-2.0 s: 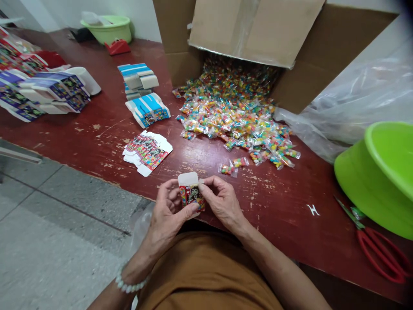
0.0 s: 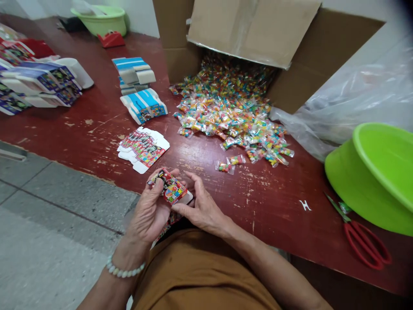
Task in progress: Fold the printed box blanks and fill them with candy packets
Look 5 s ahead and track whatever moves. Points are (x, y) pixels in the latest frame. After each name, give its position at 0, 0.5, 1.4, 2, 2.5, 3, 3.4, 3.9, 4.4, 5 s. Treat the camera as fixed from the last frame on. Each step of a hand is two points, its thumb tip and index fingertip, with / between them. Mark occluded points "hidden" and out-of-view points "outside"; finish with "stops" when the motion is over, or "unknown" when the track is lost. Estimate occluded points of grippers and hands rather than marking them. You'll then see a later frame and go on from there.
colorful printed candy box: (172, 188) (189, 209) (197, 200) (203, 202) (206, 193) (214, 203) (219, 208) (220, 210) (208, 206) (154, 223)
clear candy packet: (225, 167) (221, 166) (213, 183) (212, 186) hidden hidden hidden hidden hidden hidden
left hand: (169, 177)/(167, 172) (185, 208)/(182, 203) (203, 200)/(194, 200) (214, 208)/(211, 191) (211, 207)/(214, 189) (224, 184)/(221, 189) (229, 188)/(229, 196) (221, 175)/(228, 184) (208, 174)/(220, 179) (142, 197)/(146, 189)
right hand: (171, 207)/(182, 172) (224, 169)/(219, 166) (215, 179)/(217, 181) (216, 184)/(216, 189) (218, 183)/(214, 185) (227, 187)/(222, 194) (230, 198)/(230, 195) (231, 198)/(228, 200) (215, 191)/(216, 196) (193, 201)/(190, 190)

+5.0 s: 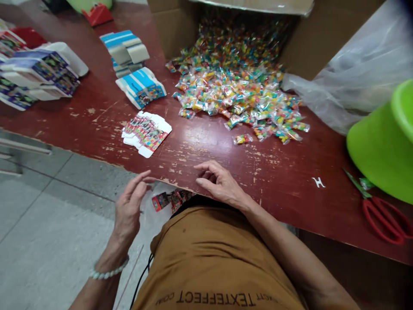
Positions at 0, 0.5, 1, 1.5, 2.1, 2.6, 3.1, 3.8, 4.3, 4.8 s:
colorful printed candy box: hidden (144, 132) (199, 177) (202, 183) (211, 172) (210, 184) (202, 182) (204, 182) (202, 186) (212, 190)
left hand: (147, 178)/(151, 171) (160, 142)/(148, 134) (199, 185)/(189, 167) (216, 200)/(217, 197) (215, 176)/(196, 157) (211, 169)/(202, 169) (202, 156)/(214, 170) (200, 159)/(214, 181) (201, 162)/(215, 168) (215, 184)/(219, 175)
right hand: (197, 180)/(193, 171) (201, 180)/(195, 177) (210, 160)/(208, 155) (206, 167)/(203, 150) (216, 160)/(219, 149) (213, 163)/(215, 162) (211, 163)/(212, 170) (209, 162)/(206, 166) (208, 169)/(207, 175) (209, 175)/(207, 176)

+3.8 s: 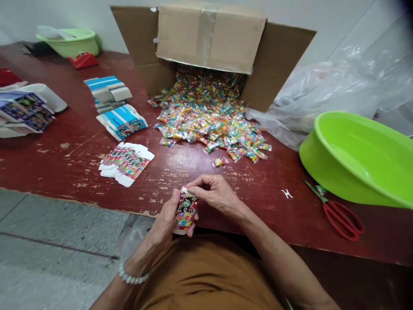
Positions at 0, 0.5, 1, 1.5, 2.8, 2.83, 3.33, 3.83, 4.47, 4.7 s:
colorful printed candy box: (185, 211) (184, 215) (194, 218) (178, 240) (187, 230) (186, 230) (184, 225) (176, 224) (139, 241) hidden
left hand: (180, 188)/(196, 207) (182, 191)/(197, 194) (195, 212)/(201, 200) (185, 245)/(189, 229) (204, 224)/(199, 205) (204, 224)/(198, 203) (190, 203)/(190, 196) (168, 191)/(191, 192) (125, 214)/(124, 202) (136, 176)/(126, 169)
right hand: (189, 190)/(187, 194) (188, 198)/(188, 203) (190, 202)/(188, 204) (218, 164)/(218, 162) (195, 210)/(186, 210) (194, 211)/(184, 212) (186, 207)/(186, 207) (178, 204)/(182, 210) (182, 205)/(180, 196) (183, 206)/(181, 202)

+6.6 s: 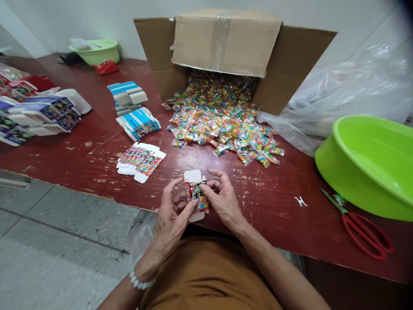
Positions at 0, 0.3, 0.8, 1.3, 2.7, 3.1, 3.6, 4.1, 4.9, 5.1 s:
colorful printed candy box: (197, 195) (198, 209) (187, 217) (188, 208) (194, 212) (195, 207) (202, 217) (196, 218) (195, 216) (189, 217)
clear candy packet: hidden hidden hidden hidden (226, 172) (214, 184) (207, 205) hidden hidden hidden
left hand: (200, 200)/(183, 181) (195, 197)/(192, 194) (188, 194)/(196, 197) (183, 187)/(201, 204) (200, 216)/(202, 206) (199, 217)/(202, 200) (212, 223)/(214, 205) (197, 193)/(204, 200) (194, 186)/(206, 188) (183, 185)/(205, 188)
right hand: (201, 186)/(206, 175) (199, 188)/(201, 192) (192, 193)/(194, 197) (192, 189)/(193, 191) (233, 168)/(228, 169) (220, 185)/(219, 189) (211, 200)/(212, 203) (206, 196)/(205, 187) (195, 201)/(195, 202) (191, 200)/(193, 204)

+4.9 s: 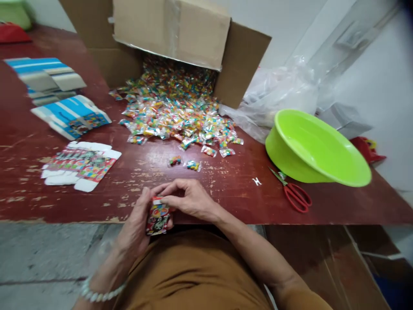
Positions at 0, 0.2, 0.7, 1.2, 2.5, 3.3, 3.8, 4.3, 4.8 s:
colorful printed candy box: (158, 216) (151, 219) (128, 227) hidden hidden hidden hidden hidden hidden
colorful printed candy box: hidden hidden hidden hidden (143, 211) (156, 211) (154, 213) (156, 212) (166, 224)
left hand: (155, 184)/(171, 185) (141, 185)/(171, 185) (133, 200)/(146, 187) (85, 191)/(75, 177) (163, 212)/(166, 208) (159, 199)/(150, 195) (153, 197)/(154, 192) (148, 189)/(170, 197) (168, 204)/(175, 199)
right hand: (156, 201)/(158, 202) (151, 200)/(155, 204) (133, 218)/(131, 215) (151, 207)/(148, 202) (151, 206)/(152, 181) (160, 190)/(163, 193) (159, 192)/(160, 195) (160, 190)/(160, 193) (172, 181)/(168, 184)

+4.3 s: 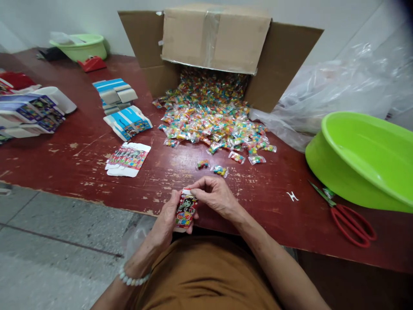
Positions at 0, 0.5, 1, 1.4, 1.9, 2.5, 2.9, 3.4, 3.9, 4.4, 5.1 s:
colorful printed candy box: (185, 211) (194, 225) (164, 258) (178, 221) (181, 217) (181, 224) (177, 219) (165, 223) hidden hidden hidden
colorful printed candy box: hidden hidden hidden hidden hidden hidden hidden hidden (126, 162) (133, 157) (162, 189)
clear candy packet: (219, 171) (219, 171) (201, 190) (188, 199) hidden hidden hidden hidden hidden hidden hidden
left hand: (180, 189)/(197, 199) (197, 205)/(202, 201) (164, 261)/(162, 255) (180, 231)/(184, 215) (184, 218)/(184, 200) (182, 194)/(189, 193) (171, 189)/(190, 186) (168, 196)/(176, 190) unknown
right hand: (190, 191)/(189, 193) (201, 183)/(196, 185) (203, 190)/(205, 191) (189, 202)/(192, 187) (191, 195)/(181, 188) (185, 206)/(178, 209) (173, 203)/(178, 205) (169, 219)/(168, 212) (181, 205)/(179, 199) (185, 201)/(182, 197) (182, 184)/(189, 170)

